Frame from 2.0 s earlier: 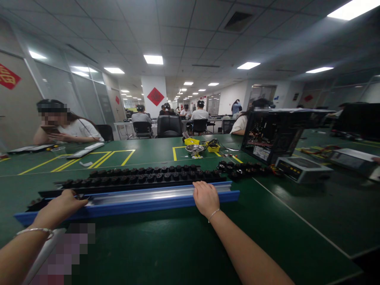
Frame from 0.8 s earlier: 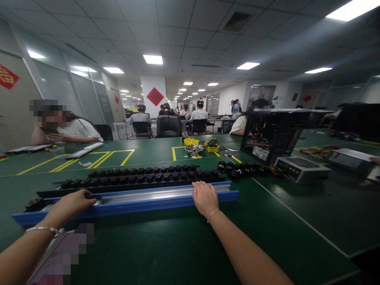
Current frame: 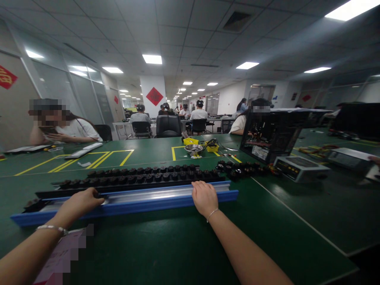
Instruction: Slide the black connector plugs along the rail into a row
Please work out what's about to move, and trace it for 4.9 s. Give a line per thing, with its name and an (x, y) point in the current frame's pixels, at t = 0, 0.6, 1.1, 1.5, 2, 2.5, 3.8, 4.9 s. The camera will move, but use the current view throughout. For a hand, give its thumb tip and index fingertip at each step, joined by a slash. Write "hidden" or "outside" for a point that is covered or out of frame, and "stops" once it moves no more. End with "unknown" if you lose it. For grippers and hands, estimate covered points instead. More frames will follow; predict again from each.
black connector plug: (97, 195) (102, 194) (108, 193) (112, 192) (117, 192) (124, 192) (136, 189) (135, 191)
left hand: (104, 198)/(97, 196) (110, 198)/(103, 197) (115, 197)/(108, 196) (118, 197)/(112, 197) (124, 197)/(118, 195) (129, 196)/(123, 194) (141, 195)/(134, 192) (142, 194)/(132, 192)

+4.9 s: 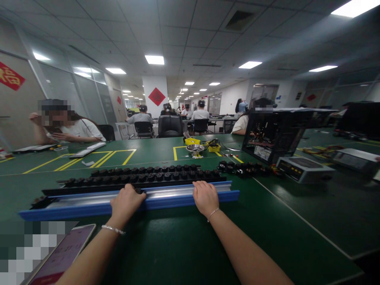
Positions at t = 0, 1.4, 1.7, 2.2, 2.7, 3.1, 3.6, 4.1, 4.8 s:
black connector plug: (137, 190) (139, 192) (139, 192) (139, 192) (140, 192) (140, 192) (142, 192) stops
left hand: (143, 192)/(134, 191) (144, 192)/(135, 191) (144, 192)/(136, 191) (144, 192)/(136, 191) (145, 192)/(137, 191) (146, 191)/(137, 191) (147, 191)/(138, 191) (147, 191)/(139, 191) (149, 192)/(142, 193)

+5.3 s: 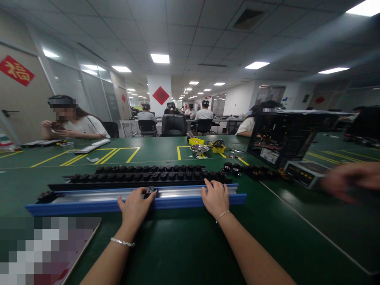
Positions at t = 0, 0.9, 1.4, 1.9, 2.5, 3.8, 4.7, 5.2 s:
black connector plug: (149, 192) (154, 191) (158, 192) (165, 192) (167, 191) (176, 191) (179, 191) (184, 190)
left hand: (154, 191)/(148, 191) (157, 192)/(153, 190) (160, 193)/(156, 190) (164, 195)/(161, 190) (165, 197)/(162, 193) (170, 203)/(171, 194) (171, 203)/(175, 194) (174, 205)/(178, 194)
right hand: (204, 187)/(205, 180) (205, 188)/(204, 183) (205, 188)/(204, 183) (204, 187)/(204, 183) (204, 188)/(203, 183) (191, 193)/(188, 187) (186, 200)/(182, 194) (181, 192)/(184, 186)

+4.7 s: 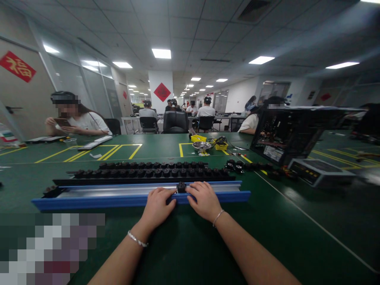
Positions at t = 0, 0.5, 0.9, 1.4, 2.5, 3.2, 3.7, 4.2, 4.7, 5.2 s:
black connector plug: (182, 188) (187, 187) (190, 186) (194, 187) (207, 186) (210, 185) (212, 185) (214, 185) (219, 183) (226, 183)
right hand: (189, 197)/(185, 191) (185, 188)/(187, 183) (188, 188)/(190, 184) (193, 188)/(194, 184) (204, 186)/(208, 185) (208, 185)/(212, 186) (210, 185)/(214, 185) (212, 185)/(217, 185) (217, 184)/(222, 184) (223, 183)/(230, 183)

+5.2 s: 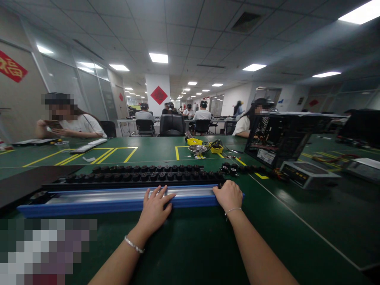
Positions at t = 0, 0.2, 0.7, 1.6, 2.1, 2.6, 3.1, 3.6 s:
black connector plug: (221, 186) (222, 185) (226, 186) (233, 185) (234, 185) (238, 184) (259, 190) (261, 194)
right hand: (218, 186)/(224, 186) (219, 186)/(225, 186) (223, 186)/(230, 185) (231, 185)/(238, 185) (233, 185)/(239, 184) (236, 185)/(244, 184) (259, 189)/(264, 189) (223, 180)/(222, 173)

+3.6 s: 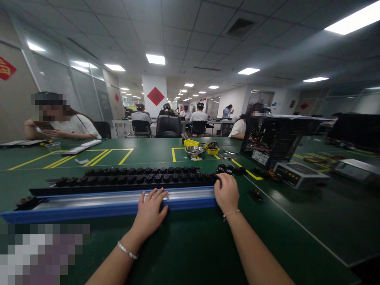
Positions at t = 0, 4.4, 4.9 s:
right hand: (219, 181)/(218, 175) (197, 190)/(193, 185) (196, 190)/(193, 185)

